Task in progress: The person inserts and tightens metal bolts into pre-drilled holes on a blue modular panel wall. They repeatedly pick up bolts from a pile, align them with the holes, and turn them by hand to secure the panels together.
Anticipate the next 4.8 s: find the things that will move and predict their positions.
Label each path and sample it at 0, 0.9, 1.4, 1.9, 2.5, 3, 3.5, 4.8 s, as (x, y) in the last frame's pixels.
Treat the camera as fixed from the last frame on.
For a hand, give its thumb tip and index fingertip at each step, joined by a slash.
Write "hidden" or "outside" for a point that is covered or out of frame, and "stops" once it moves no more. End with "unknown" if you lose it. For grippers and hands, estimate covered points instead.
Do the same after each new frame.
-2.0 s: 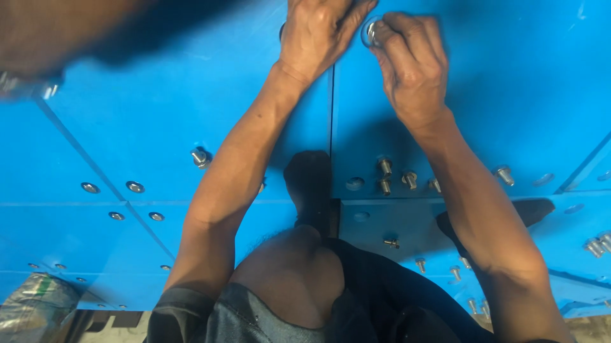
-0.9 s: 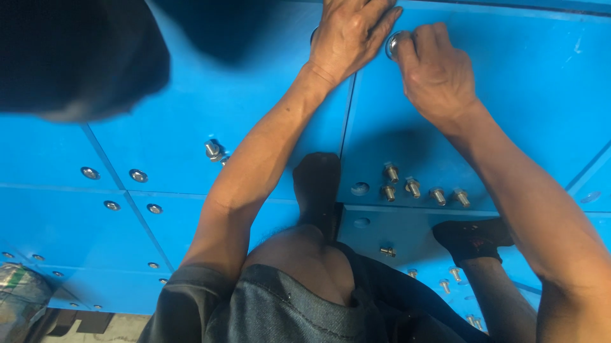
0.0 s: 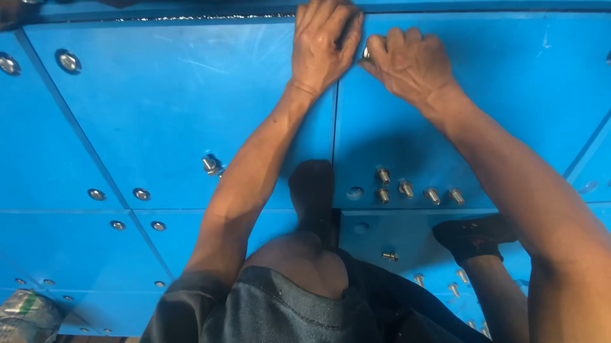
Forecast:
silver hex bolt: (368, 53) hidden hidden hidden hidden (400, 100) hidden hidden
silver hex bolt: hidden hidden (259, 172) (330, 162) (400, 211) (396, 193) (353, 209) (353, 194)
left hand: (361, 18)/(353, 14) (287, 88)/(283, 81) (264, 180)/(254, 170) (329, 166)/(327, 159) (406, 228)/(403, 220) (356, 236)/(345, 216) (342, 219)/(340, 204) (342, 215)/(337, 202)

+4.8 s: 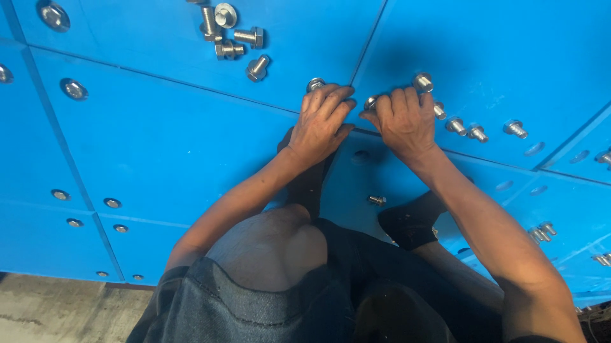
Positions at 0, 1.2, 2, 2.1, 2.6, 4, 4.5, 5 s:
silver hex bolt: (370, 105) (375, 108) hidden hidden hidden (366, 91) stops
bunch of silver bolts: (229, 34) (229, 34) (229, 34) (229, 34) (226, 37) (423, 67) (423, 61) (423, 61)
silver hex bolt: hidden hidden hidden hidden hidden hidden (544, 204) (569, 165)
left hand: (351, 129)/(355, 105) (353, 129)/(356, 109) (349, 128)/(351, 108) (338, 125)/(341, 105) (267, 65)/outside (471, 85)/(497, 63) (551, 214)/(572, 213) (518, 171)/(544, 158)
right hand: (364, 113)/(385, 108) (372, 113)/(393, 108) (371, 110)/(378, 104) (371, 111)/(377, 103) (376, 109)/(385, 111) (545, 193)/(544, 190) (541, 200)/(525, 184) (565, 168)/(577, 165)

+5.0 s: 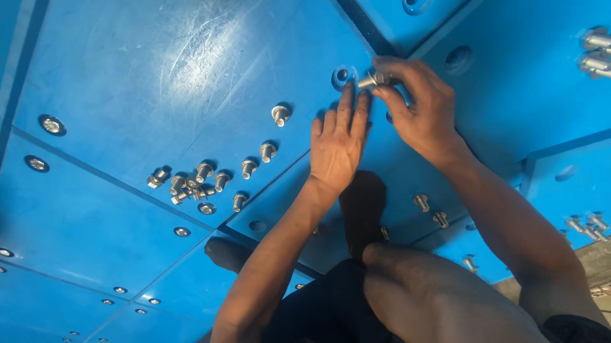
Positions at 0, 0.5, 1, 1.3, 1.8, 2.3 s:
silver hex bolt: (372, 80) (375, 59) (345, 72) (350, 60) (334, 79) (339, 85)
left hand: (362, 123)/(360, 91) (343, 116)/(351, 86) (351, 116)/(350, 88) (376, 115)/(352, 83) (358, 132)/(355, 103) (345, 159)/(347, 143)
right hand: (375, 88)/(382, 69) (377, 67)/(384, 51) (351, 79)/(354, 69) (356, 69)/(358, 58) (341, 89)/(340, 79) (344, 87)/(345, 81)

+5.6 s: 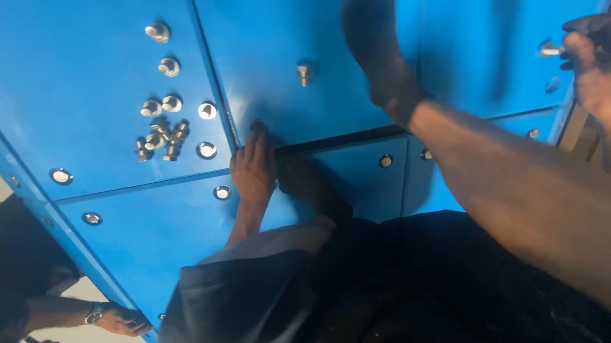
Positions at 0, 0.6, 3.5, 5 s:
silver hex bolt: (304, 73) (304, 73) (388, 113) (388, 118)
blue square panel: (310, 57) (330, 79) (296, 142) (296, 142)
right hand: (549, 32)/(552, 16) (419, 111)/(415, 103) (400, 114)/(390, 114) (384, 123)/(398, 111)

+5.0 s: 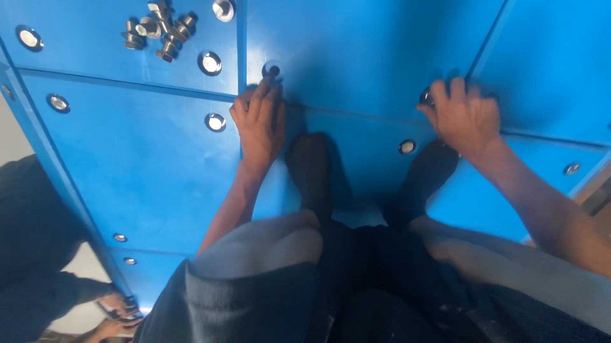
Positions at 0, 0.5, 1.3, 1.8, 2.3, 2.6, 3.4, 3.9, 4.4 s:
silver hex bolt: (222, 10) (222, 10) (222, 10) (222, 10) (229, 29) (339, 103) (298, 56) (290, 61) (274, 72)
left hand: (278, 101)/(275, 80) (280, 99)/(276, 81) (279, 106)/(272, 91) (235, 40)/(202, 13) (237, 37)/(224, 27) (337, 109)/(335, 92) (308, 101)/(281, 75) (325, 101)/(287, 73) (303, 110)/(287, 92)
right hand: (421, 100)/(444, 91) (425, 104)/(442, 96) (440, 106)/(434, 97) (434, 103)/(447, 96) (430, 103)/(448, 103) (437, 101)/(444, 88) (306, 66)/(297, 43) (293, 67)/(289, 49) (285, 76)/(273, 62)

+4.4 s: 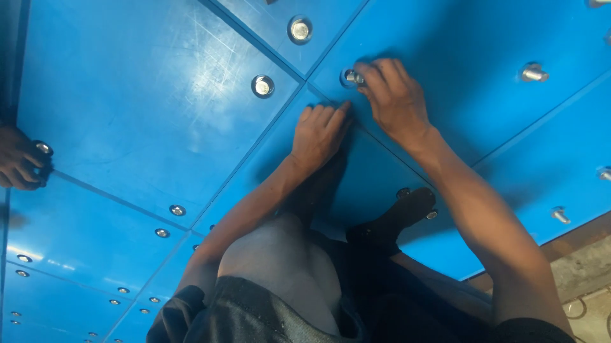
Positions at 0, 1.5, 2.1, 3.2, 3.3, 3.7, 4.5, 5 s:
left hand: (348, 123)/(347, 99) (319, 109)/(325, 84) stops
right hand: (360, 86)/(359, 68) (345, 85)/(357, 83) (355, 82)/(358, 80) (344, 86)/(372, 81) (346, 90)/(372, 77) (344, 88)/(368, 74) (344, 88)/(358, 77) (354, 83)/(354, 80)

